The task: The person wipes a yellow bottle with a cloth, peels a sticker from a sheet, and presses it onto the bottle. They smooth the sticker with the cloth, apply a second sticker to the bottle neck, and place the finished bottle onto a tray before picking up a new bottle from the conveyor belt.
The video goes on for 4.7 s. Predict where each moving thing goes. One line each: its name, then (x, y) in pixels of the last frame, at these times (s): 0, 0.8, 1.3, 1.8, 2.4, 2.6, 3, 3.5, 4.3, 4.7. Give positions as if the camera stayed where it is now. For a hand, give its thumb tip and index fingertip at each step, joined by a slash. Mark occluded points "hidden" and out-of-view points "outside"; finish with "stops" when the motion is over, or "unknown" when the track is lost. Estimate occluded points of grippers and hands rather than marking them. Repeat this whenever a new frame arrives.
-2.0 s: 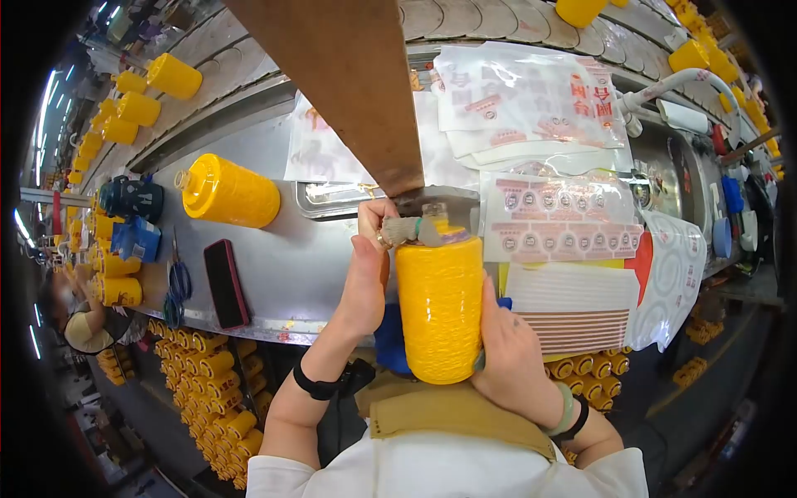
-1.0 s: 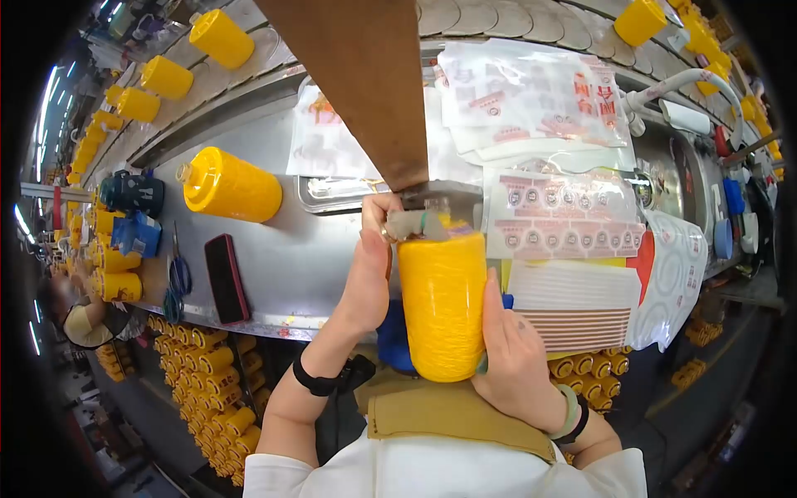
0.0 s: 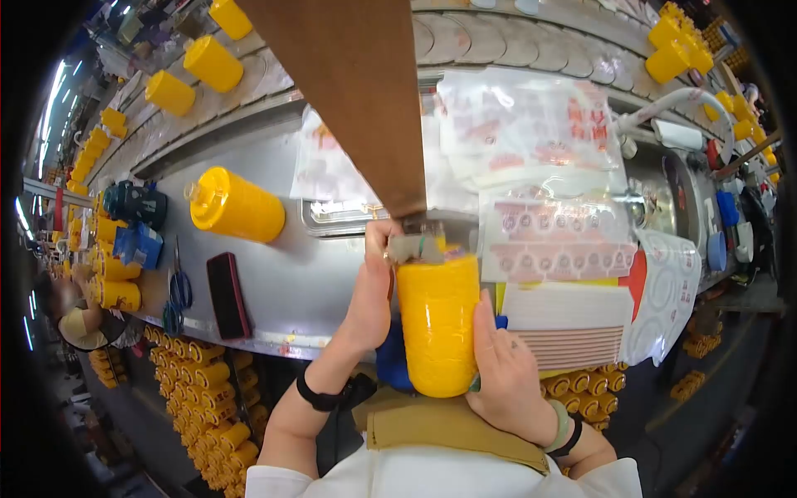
thin gold decal strip: hidden hidden hidden hidden hidden hidden (540, 331) (486, 380) (451, 388) (452, 388)
small green scraper: (476, 381) (482, 373) (478, 386) (473, 400) (561, 337) (557, 329) (573, 338) (540, 398) (511, 393) (513, 392)
left hand: (368, 245)/(406, 238) (326, 257)/(394, 249) (362, 256)/(406, 241) (418, 285)/(440, 246) (446, 403)/(391, 298) (462, 409)/(401, 318) (458, 372)/(393, 317) (460, 378)/(405, 318) unknown
right hand: (479, 367)/(473, 311) (469, 366)/(488, 302) (484, 368)/(490, 307) (480, 371)/(469, 326) (541, 332)/(554, 327) (541, 328)/(554, 323) (558, 332)/(564, 331) (501, 389)/(506, 387) (470, 389)/(478, 386) (472, 388)/(478, 385)

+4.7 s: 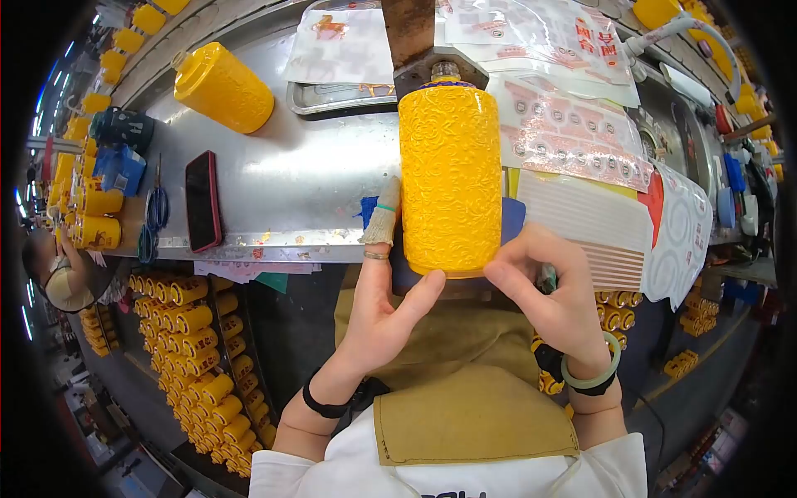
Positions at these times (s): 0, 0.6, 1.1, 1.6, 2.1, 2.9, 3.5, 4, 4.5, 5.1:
thin gold decal strip: (464, 274) (465, 273) (467, 275) (474, 275) (473, 275) (483, 272) (483, 273) (478, 274) stops
small green scraper: (547, 279) (546, 277) (547, 278) (551, 279) (560, 278) (558, 275) (560, 277) (564, 278) (566, 287) (563, 279)
right hand: (492, 272)/(500, 271) (490, 271)/(497, 272) (495, 271)/(499, 271) (500, 273)/(505, 271) (507, 273)/(511, 270) (508, 270)/(511, 268) (510, 269)/(514, 267) (513, 271)/(518, 269) (510, 279)/(517, 278) (514, 272)/(518, 271)

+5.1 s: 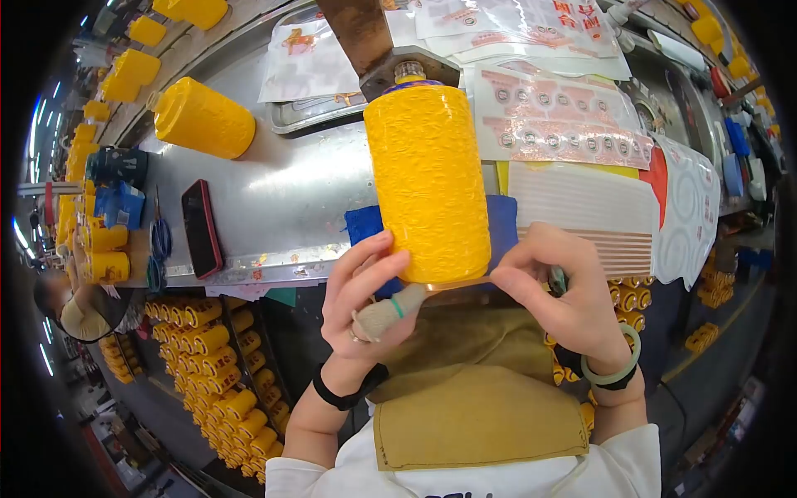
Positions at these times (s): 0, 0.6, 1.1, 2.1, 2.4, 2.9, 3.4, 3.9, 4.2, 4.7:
small green scraper: (557, 280) (562, 296) (559, 276) (547, 275) (547, 277) (548, 280) (538, 279) (535, 289) (537, 290) (531, 269)
left hand: (426, 282)/(427, 269) (411, 276)/(397, 259) (408, 282)/(402, 266) (423, 279)/(433, 270) (412, 287)/(418, 277) (423, 282)/(405, 257) (427, 283)/(408, 264) (424, 285)/(413, 258) (425, 289)/(423, 266) (423, 285)/(439, 285)
right hand: (502, 277)/(507, 275) (494, 299)/(505, 294) (503, 274)/(510, 271) (490, 275)/(499, 271) unknown

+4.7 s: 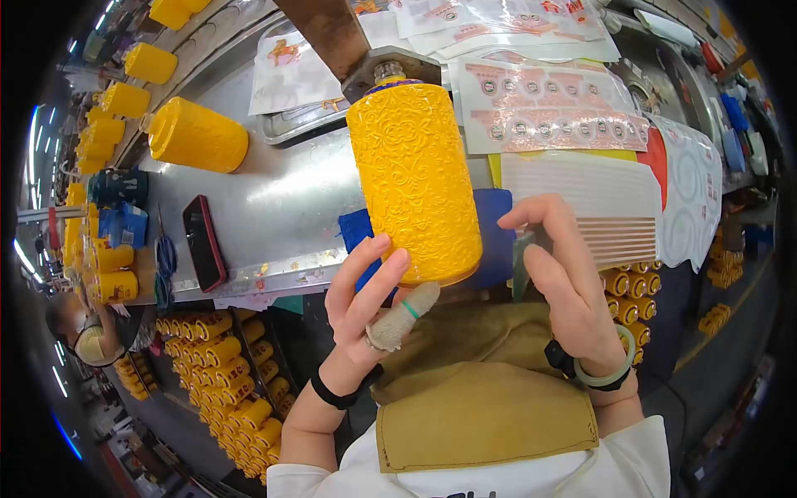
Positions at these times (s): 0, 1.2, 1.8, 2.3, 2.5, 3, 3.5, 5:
yellow embossed bottle: (413, 182) (412, 182) (417, 176) (424, 172) (419, 175) (418, 172) (400, 161) (391, 166)
red lettered decal: hidden hidden hidden hidden hidden (645, 29) (522, 10) (391, 170)
small green scraper: (524, 261) (549, 240) (597, 211) (656, 111) (668, 83) (683, 33) (609, 2) (520, 181)
left hand: (417, 285)/(431, 284) (439, 283)/(453, 273) (468, 270)/(429, 217) (478, 268)/(387, 171) (476, 273)/(380, 176) (477, 271)/(371, 168) (427, 222)/(329, 112) (359, 166)/(332, 109)
right hand: (516, 256)/(512, 238) (564, 221)/(560, 196) (564, 203)/(563, 184) (649, 64)/(653, 63) (633, 75)/(640, 67) (656, 18)/(651, 26) outside (447, 206)/(466, 174)

